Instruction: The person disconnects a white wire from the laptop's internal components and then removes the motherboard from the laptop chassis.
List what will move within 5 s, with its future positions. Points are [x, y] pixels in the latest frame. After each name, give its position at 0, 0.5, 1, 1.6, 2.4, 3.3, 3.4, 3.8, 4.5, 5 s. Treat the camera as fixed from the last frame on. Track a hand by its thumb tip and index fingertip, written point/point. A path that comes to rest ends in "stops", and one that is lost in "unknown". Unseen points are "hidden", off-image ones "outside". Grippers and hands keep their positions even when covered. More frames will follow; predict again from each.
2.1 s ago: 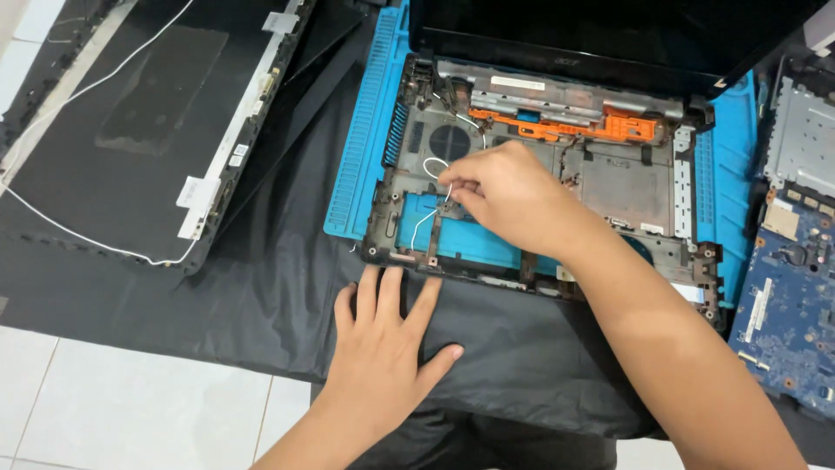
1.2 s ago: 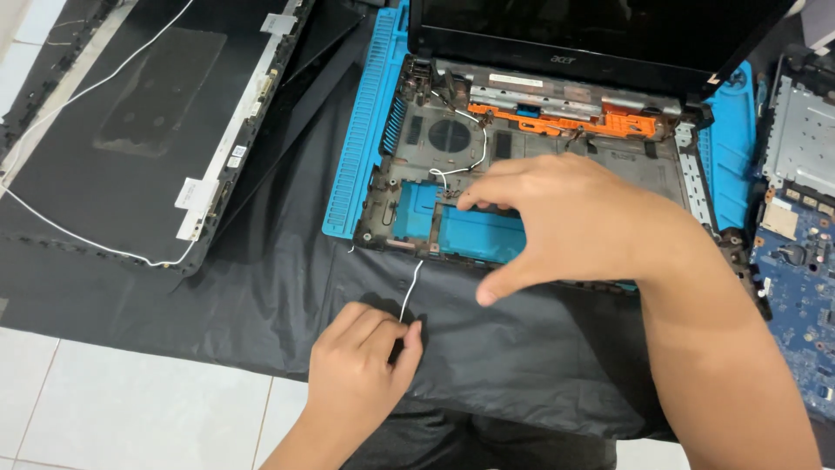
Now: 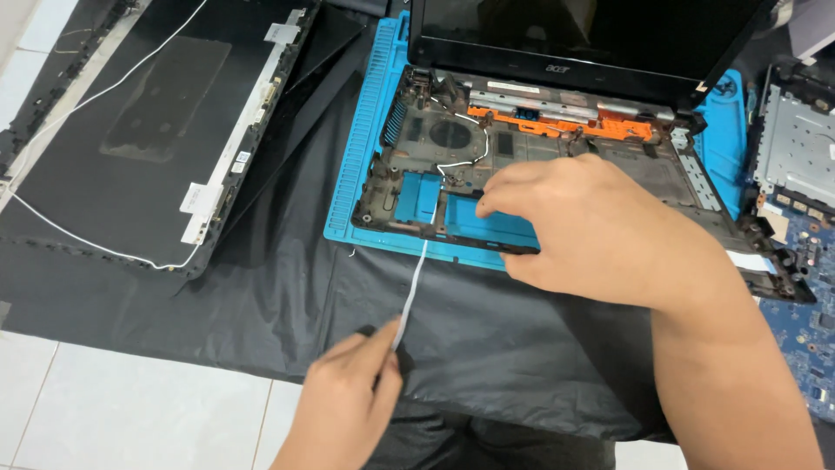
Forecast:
open Acer laptop chassis with screen: [548, 144] [548, 132] [557, 118] [556, 119] [567, 116] [573, 122] [573, 122] [569, 98] [567, 99] [572, 144]
white antenna wire: [424, 255] [455, 230] [455, 230] [469, 205] [462, 188] [491, 226] stops
left hand: [391, 359]/[396, 323] [390, 316]/[396, 290] [404, 209]/[405, 168] [395, 230]/[440, 179] [410, 233]/[439, 152] [365, 112]/[364, 78] [376, 80]/[374, 46] [416, 19]/outside [436, 2]/outside [429, 67]/[435, 60]
right hand: [514, 265]/[491, 216] [511, 259]/[487, 213] [487, 260]/[486, 219] [466, 208]/[459, 185] [455, 237]/[464, 226] [738, 298]/outside [741, 295]/outside [752, 265]/[750, 221] [789, 273]/[790, 235] outside

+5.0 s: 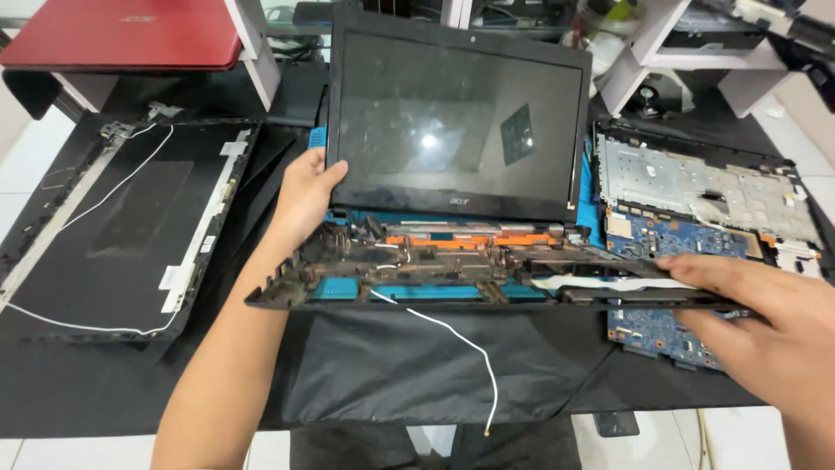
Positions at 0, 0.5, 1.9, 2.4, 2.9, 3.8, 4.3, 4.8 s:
open Acer laptop chassis with screen: [454, 202] [442, 227] [442, 176] [448, 161] [407, 176] stops
white antenna wire: [441, 324] [441, 324] [441, 324] [441, 324] [441, 324] [412, 220] [399, 223] [382, 225]
left hand: [343, 163]/[347, 157] [334, 202]/[340, 194] [298, 216]/[309, 202] [352, 284]/[337, 260] [372, 263]/[346, 228] [376, 275]/[347, 232] [377, 272]/[353, 227] [380, 273]/[358, 227]
right hand: [680, 301]/[686, 262] [666, 319]/[671, 287] [673, 190]/[693, 177] [676, 172]/[699, 140] [451, 316]/[438, 314] [387, 229]/[381, 232] [381, 235]/[371, 231] [372, 237]/[365, 230]

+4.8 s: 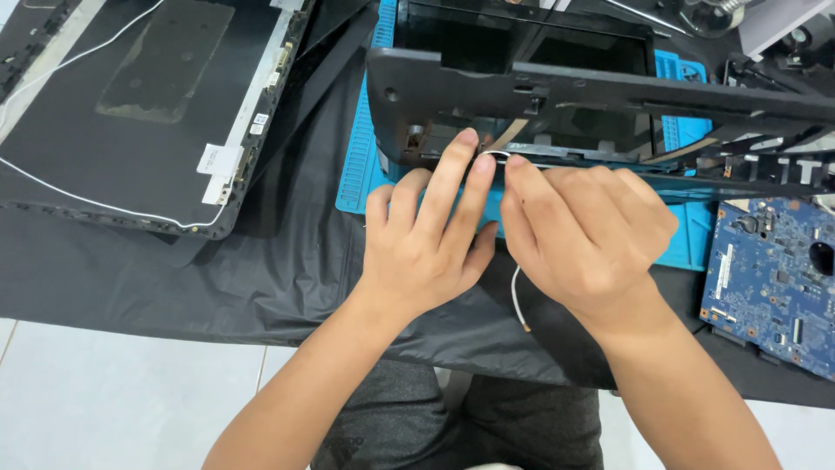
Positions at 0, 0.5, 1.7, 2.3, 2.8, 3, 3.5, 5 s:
open Acer laptop chassis with screen: [541, 98] [541, 98] [541, 98] [529, 147] [529, 193] [529, 200] [538, 209] [538, 130]
white antenna wire: [509, 157] [508, 161] [472, 227] stops
left hand: [479, 214]/[483, 154] [490, 215]/[489, 154] [378, 59]/[389, 56] [412, 58]/[390, 48] [391, 61]/[381, 45] [410, 72]/[399, 41] [395, 129]/[391, 96] [431, 39]/outside
right hand: [513, 169]/[515, 158] [529, 169]/[518, 155] [770, 153]/[767, 134] [632, 138]/[652, 119] [648, 134]/[659, 118] [650, 131]/[662, 113] [665, 130]/[687, 102] [701, 74]/[746, 42]

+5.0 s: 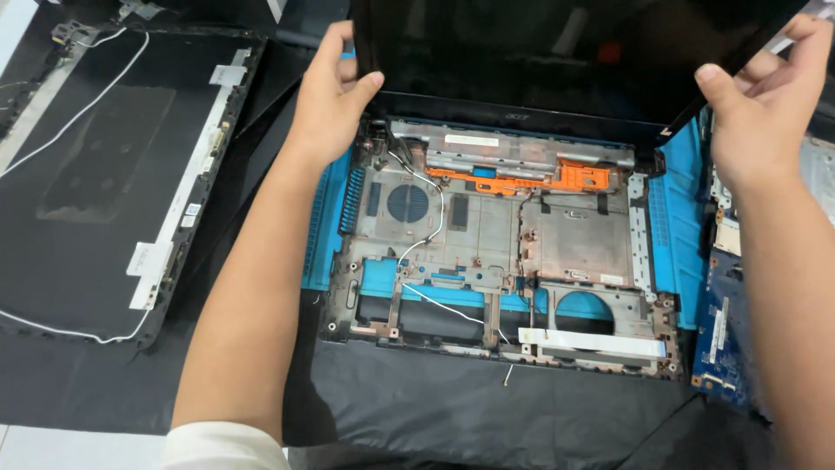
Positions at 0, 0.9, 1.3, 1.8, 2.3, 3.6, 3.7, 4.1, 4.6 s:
open Acer laptop chassis with screen: [509, 170] [513, 168] [509, 161] [499, 157] [468, 166] [497, 151] stops
blue motherboard: [725, 320] [725, 320] [725, 320] [725, 320] [725, 320] outside outside [716, 313] [555, 300]
left hand: [380, 77]/[368, 29] [379, 83]/[364, 40] [371, 89]/[355, 52] [386, 99]/[328, 21] [364, 124]/[306, 58] [503, 307]/[520, 257] [505, 305]/[520, 256] [495, 253]/[505, 220] [478, 251]/[491, 229]
right hand: [709, 82]/[765, 39] [683, 103]/[736, 44] [679, 106]/[739, 46] [683, 104]/[742, 45] outside outside outside outside/[827, 294] [619, 246]/[601, 220]

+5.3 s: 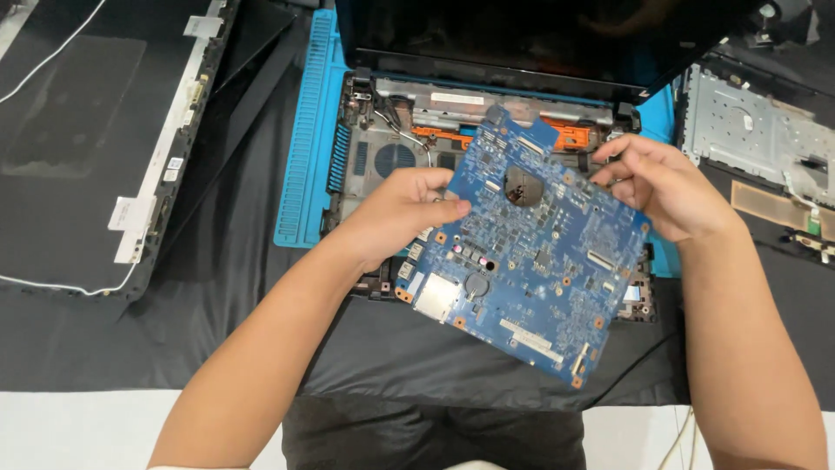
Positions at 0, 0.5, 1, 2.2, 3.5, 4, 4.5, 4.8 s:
blue motherboard: [528, 248] [531, 216] [534, 228] [446, 240] hidden hidden [469, 225] [515, 231]
left hand: [468, 208]/[481, 200] [475, 205]/[479, 181] [456, 202]/[467, 184] [364, 221]/[367, 195] unknown
right hand: [629, 151]/[603, 156] [613, 172]/[603, 155] outside [755, 300]/[791, 243] [785, 17]/outside [754, 11]/outside outside [826, 189]/outside

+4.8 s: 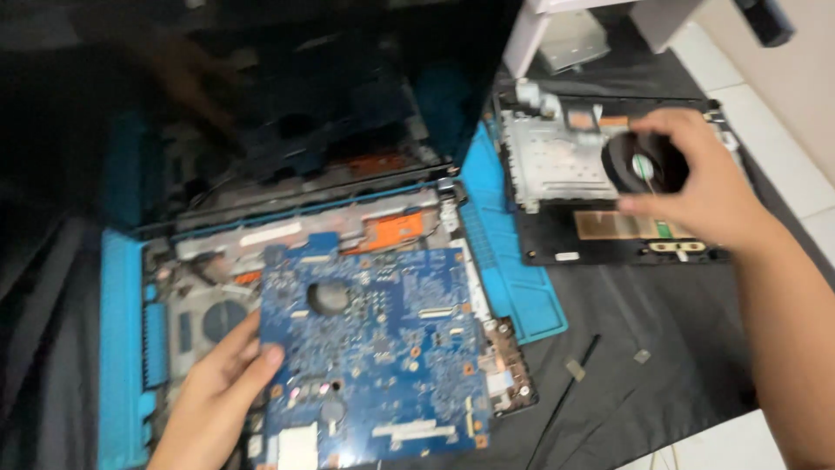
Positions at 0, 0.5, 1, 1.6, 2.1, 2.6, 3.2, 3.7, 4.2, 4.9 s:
blue motherboard: [372, 352] [363, 375] [370, 381] [369, 340] stops
black cooling fan with heatsink: [637, 163] [531, 268] [602, 285] [478, 398] [386, 366] [399, 365] [408, 371] stops
black palm rest with metal plate: [600, 189] [600, 189] [600, 189] [600, 189] [600, 189] [652, 169] [559, 217] stops
small black cable connector: hidden hidden hidden hidden hidden hidden [536, 85] [552, 87] [480, 166] [289, 375]
left hand: [274, 350]/[274, 314] [271, 365]/[275, 323] [269, 372]/[262, 338] [245, 356]/[240, 316] [248, 362]/[228, 338] [261, 364]/[252, 328] [222, 360]/[209, 324] [231, 342]/[233, 320] [226, 351]/[222, 323] [290, 401]/[278, 376]
right hand: [622, 209]/[635, 132] [539, 269]/[538, 223] [625, 261]/[613, 239] [434, 363]/[414, 331] [491, 253]/[494, 204] [549, 257]/[548, 211] [536, 94]/[537, 71] [550, 99]/[548, 93] unknown

